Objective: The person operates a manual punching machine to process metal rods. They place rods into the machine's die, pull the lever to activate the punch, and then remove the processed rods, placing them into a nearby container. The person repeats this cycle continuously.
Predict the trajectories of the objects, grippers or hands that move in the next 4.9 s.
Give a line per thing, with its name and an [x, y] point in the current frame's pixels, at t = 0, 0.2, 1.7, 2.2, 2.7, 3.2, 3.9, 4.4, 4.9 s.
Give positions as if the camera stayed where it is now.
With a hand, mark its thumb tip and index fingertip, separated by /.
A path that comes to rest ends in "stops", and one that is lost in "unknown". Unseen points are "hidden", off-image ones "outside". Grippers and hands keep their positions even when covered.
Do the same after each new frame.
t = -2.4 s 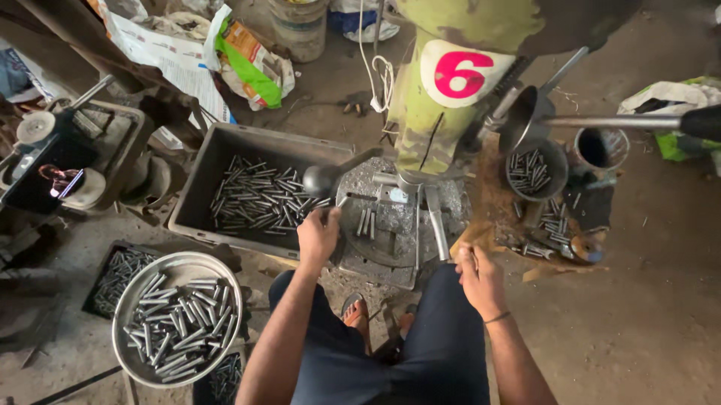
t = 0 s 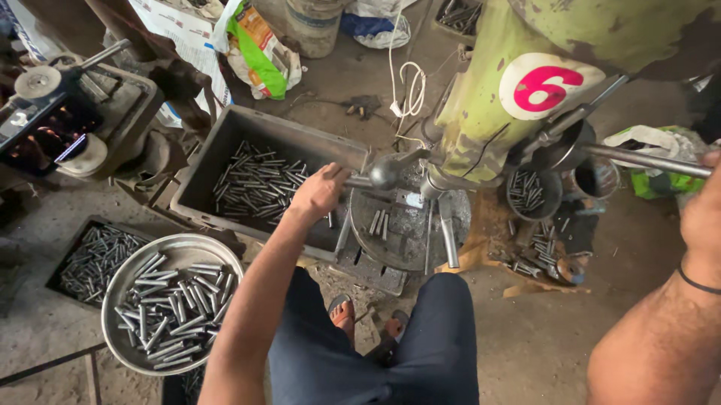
three-spoke feed handle: hidden hidden hidden hidden [555, 200] [556, 141] stops
handful of short steel rods: hidden hidden hidden hidden [189, 272] [202, 258] [391, 217] [395, 222] [397, 221]
short steel rod: [356, 182] [365, 187] [324, 203] stops
left hand: [341, 189]/[353, 174] [353, 195]/[366, 183] [321, 214]/[313, 204] [219, 254]/[200, 266] [209, 256]/[201, 260] [207, 252]/[201, 255] [398, 222]/[391, 214] [389, 242]/[385, 234] [374, 242]/[372, 230]

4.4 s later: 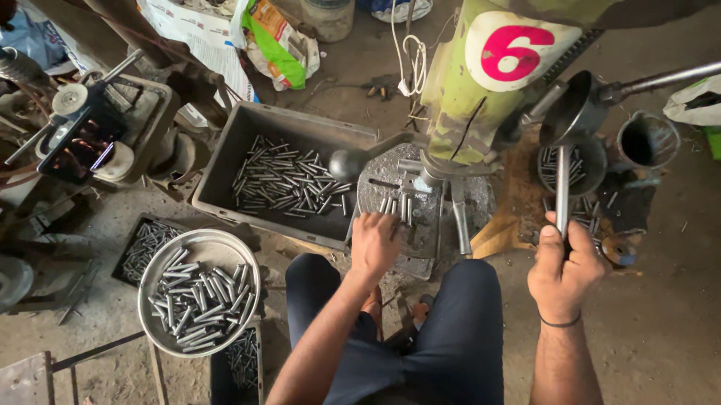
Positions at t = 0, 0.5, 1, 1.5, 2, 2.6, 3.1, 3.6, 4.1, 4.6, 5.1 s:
flat steel tool with thick handle: [461, 222] [461, 222] [461, 222] [461, 222] [461, 222] [461, 222] [461, 222] [461, 222] [468, 219] [544, 246] [567, 259]
long thin steel pin: [439, 225] [439, 225] [439, 225] [439, 225] [439, 225] [439, 225] [439, 225] [439, 225] [449, 209] [452, 210] [446, 195]
left hand: [401, 228]/[396, 221] [386, 229]/[383, 216] [411, 229]/[410, 212] [413, 219]/[404, 203] [426, 218]/[411, 196] [425, 214]/[413, 199] [424, 216]/[412, 202] [425, 222]/[414, 202] [447, 273]/[460, 259] [485, 259]/[502, 250] [495, 216]/[492, 210]
right hand: [551, 228]/[550, 216] [551, 226]/[550, 214] [551, 224]/[554, 210] [550, 221]/[551, 208] [553, 221]/[553, 214] [554, 219]/[553, 210] [546, 214]/[546, 206] [606, 295]/[586, 264] [478, 245]/[478, 232] [521, 270]/[522, 267] [507, 255]/[503, 258]

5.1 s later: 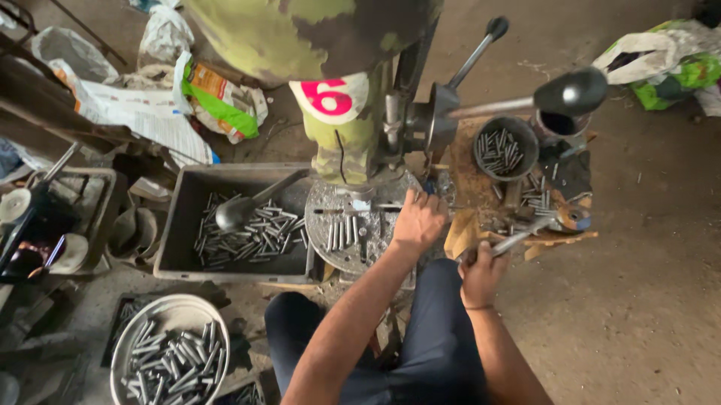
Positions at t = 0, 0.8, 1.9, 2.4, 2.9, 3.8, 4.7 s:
flat steel tool with thick handle: [516, 239] [482, 230] [400, 234] stops
long thin steel pin: [390, 207] [385, 207] [390, 234] stops
short steel rod: [330, 236] [330, 236] [330, 236] [337, 213] [349, 207] hidden hidden
left hand: [440, 215]/[438, 210] [436, 215]/[437, 209] [319, 239]/[309, 235] [330, 221]/[329, 216] [346, 221]/[344, 195] [318, 207]/[323, 194] [310, 214]/[316, 202]
right hand: [466, 248]/[465, 251] [458, 247]/[459, 251] [416, 245]/[419, 232] [428, 260]/[430, 250] [438, 260]/[441, 252] [635, 142]/[623, 139] [580, 43]/[574, 54]

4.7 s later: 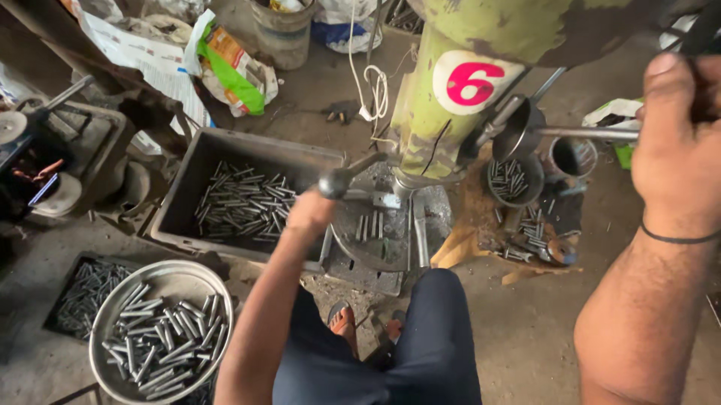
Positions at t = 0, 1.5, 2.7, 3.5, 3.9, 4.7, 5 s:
three-spoke feed handle: [520, 130] [522, 135] [518, 146] [520, 160] [520, 160] [518, 136] [517, 130]
left hand: [327, 202]/[334, 192] [383, 226]/[370, 199] [395, 225]/[377, 200] [396, 228]/[380, 207] [392, 227]/[380, 206] [391, 216]/[376, 204] [387, 215]/[375, 205]
right hand: [669, 92]/[655, 101] [532, 240]/[533, 231] [527, 238]/[525, 224] [523, 239]/[521, 226] [519, 237]/[519, 222] [516, 236]/[513, 226] [510, 234]/[514, 225]

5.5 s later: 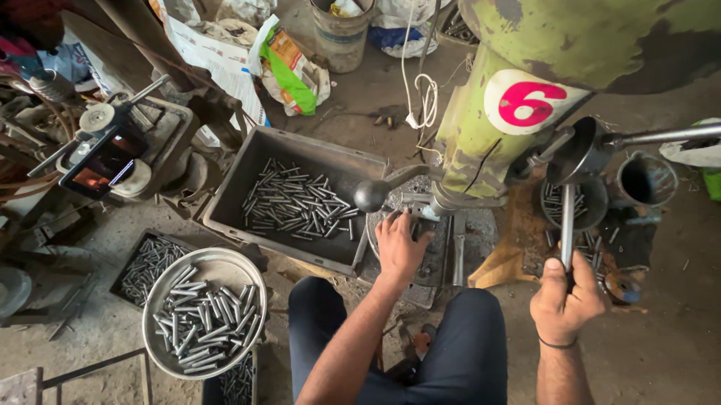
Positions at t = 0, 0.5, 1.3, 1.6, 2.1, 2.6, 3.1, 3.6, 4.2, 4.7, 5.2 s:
three-spoke feed handle: [580, 150] [581, 156] [569, 163] [574, 161] [579, 149] stops
flat steel tool with thick handle: [458, 254] [458, 254] [458, 254] [458, 254] [458, 254] [458, 254] [458, 254] [456, 244] [535, 282] [516, 261] [502, 262]
long thin steel pin: [446, 252] [446, 252] [446, 252] [446, 252] [446, 252] [446, 252] [446, 252] [449, 235] [455, 239] [451, 224] [444, 221]
left hand: [431, 236]/[415, 216] [434, 243]/[410, 210] [433, 241]/[418, 219] [433, 241]/[414, 214] [430, 243]/[416, 221] [430, 242]/[415, 224] [430, 241]/[416, 221] [439, 289]/[448, 271] [482, 296]/[501, 289] [500, 248]/[502, 239] [496, 245]/[496, 235]
right hand: [556, 258]/[563, 245] [559, 261]/[563, 259] [557, 257]/[554, 249] [555, 254]/[552, 252] [549, 253]/[562, 243] [548, 250]/[559, 239] [575, 288]/[595, 258] [461, 275]/[470, 266] [516, 306]/[512, 294] [510, 283]/[510, 284] [495, 281]/[500, 279]

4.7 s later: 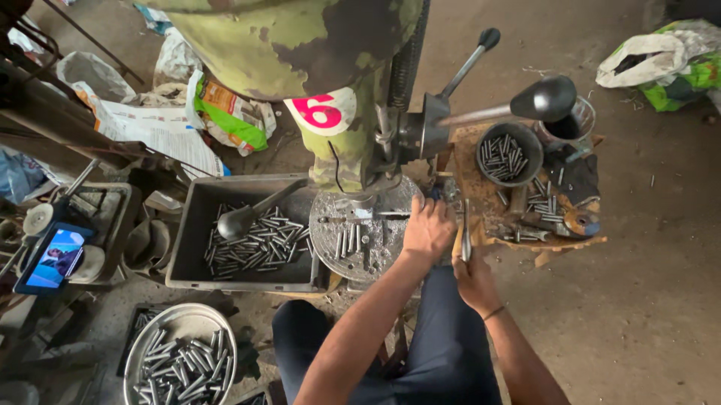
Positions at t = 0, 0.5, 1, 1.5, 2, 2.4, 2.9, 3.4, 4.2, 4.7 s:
three-spoke feed handle: [435, 124] [435, 124] [435, 124] [435, 124] [435, 124] [435, 124] [435, 124] [435, 124] [456, 118] [452, 120]
flat steel tool with thick handle: [466, 231] [455, 235] [469, 242] [433, 232] [408, 240] stops
long thin steel pin: [393, 215] [387, 214] [385, 214] [395, 221] [392, 242] stops
short steel rod: hidden hidden [336, 219] [336, 219] [336, 219] [336, 219] hidden hidden [344, 203] [345, 202]
short steel rod: [339, 245] [339, 245] [339, 245] [339, 245] [339, 245] [320, 239] [344, 218] [354, 215] hidden hidden
left hand: [444, 223]/[444, 215] [440, 221]/[439, 213] [437, 217]/[435, 213] [413, 274]/[423, 259] [325, 246]/[319, 243] [317, 251]/[313, 247] [336, 226]/[336, 221] [370, 238]/[342, 201] [353, 210]/[342, 200] [334, 217]/[332, 206]
right hand: [469, 253]/[471, 253] [456, 254]/[462, 251] [448, 260]/[452, 258] [443, 258]/[447, 239] [429, 252]/[428, 244] [436, 265]/[438, 257] [442, 268]/[444, 261] [447, 252]/[446, 246] [618, 52]/[599, 37] [618, 53]/[598, 42]

